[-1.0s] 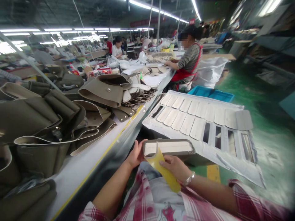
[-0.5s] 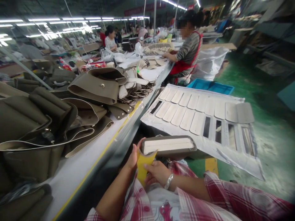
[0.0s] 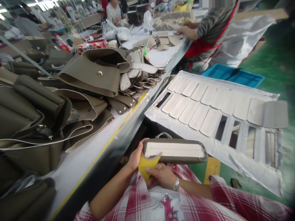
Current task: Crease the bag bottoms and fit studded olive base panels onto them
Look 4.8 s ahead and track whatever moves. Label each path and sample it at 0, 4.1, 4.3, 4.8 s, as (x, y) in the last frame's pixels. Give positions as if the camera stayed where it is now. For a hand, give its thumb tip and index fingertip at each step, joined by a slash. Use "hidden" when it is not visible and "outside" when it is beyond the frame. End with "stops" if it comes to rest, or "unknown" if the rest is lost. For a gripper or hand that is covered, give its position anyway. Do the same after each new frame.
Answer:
left hand: (141, 141)/(148, 139) (127, 129)/(129, 126) (128, 125)/(130, 122) (133, 117)/(133, 113)
right hand: (144, 168)/(144, 175) (185, 123)/(181, 123) (167, 112)/(164, 113) (147, 78)/(147, 80)

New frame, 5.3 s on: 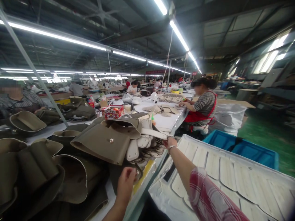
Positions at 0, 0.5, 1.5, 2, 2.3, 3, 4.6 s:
bunch of pale-backed studded panels: (142, 140) (138, 143) (133, 156) (137, 171) (129, 195) outside outside
left hand: (135, 168)/(134, 170) (133, 151)/(137, 154) unknown
right hand: (163, 132)/(161, 135) (148, 139)/(148, 139) (143, 168)/(141, 153) (133, 167)/(135, 165) (123, 206)/(123, 196) outside unknown

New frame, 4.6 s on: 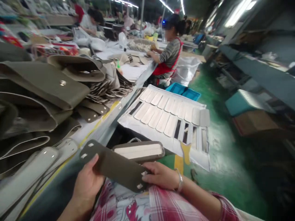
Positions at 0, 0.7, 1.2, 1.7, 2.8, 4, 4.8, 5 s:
olive leather bag: (139, 152) (139, 152) (139, 152) (139, 152) (139, 152) (124, 170) (128, 167) (140, 164)
studded olive base panel: (115, 166) (141, 151) (142, 151) (142, 149) (141, 149) (144, 149) (142, 150) (143, 148)
left hand: (99, 155)/(101, 149) (120, 151)/(115, 155) (122, 149)/(117, 154) (117, 148)/(113, 155) (115, 150)/(110, 156) (165, 153)/(163, 142) (162, 155)/(159, 136) (126, 144)/(121, 138)
right hand: (144, 178)/(143, 176) (166, 148)/(167, 152) (165, 146)/(167, 150) (161, 145)/(165, 151) (159, 144)/(165, 150) (166, 146)/(169, 150) (164, 148)/(168, 148) (161, 144)/(164, 138)

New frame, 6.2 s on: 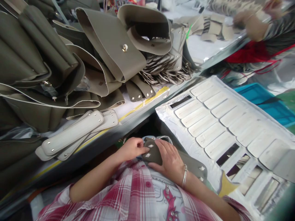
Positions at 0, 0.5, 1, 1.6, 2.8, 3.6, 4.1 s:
right hand: (150, 163)/(154, 142) (146, 158)/(150, 141) (147, 158)/(152, 141) (152, 165)/(157, 141) (149, 160)/(155, 141) (146, 161)/(151, 142) (150, 165)/(154, 142)

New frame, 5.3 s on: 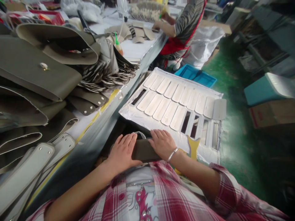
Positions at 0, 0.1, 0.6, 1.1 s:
left hand: (142, 161)/(138, 136) (141, 161)/(136, 137) (141, 160)/(134, 142) (142, 165)/(134, 143)
right hand: (148, 139)/(150, 131) (145, 142)/(147, 133) (143, 140)/(148, 141) (135, 143)/(137, 142)

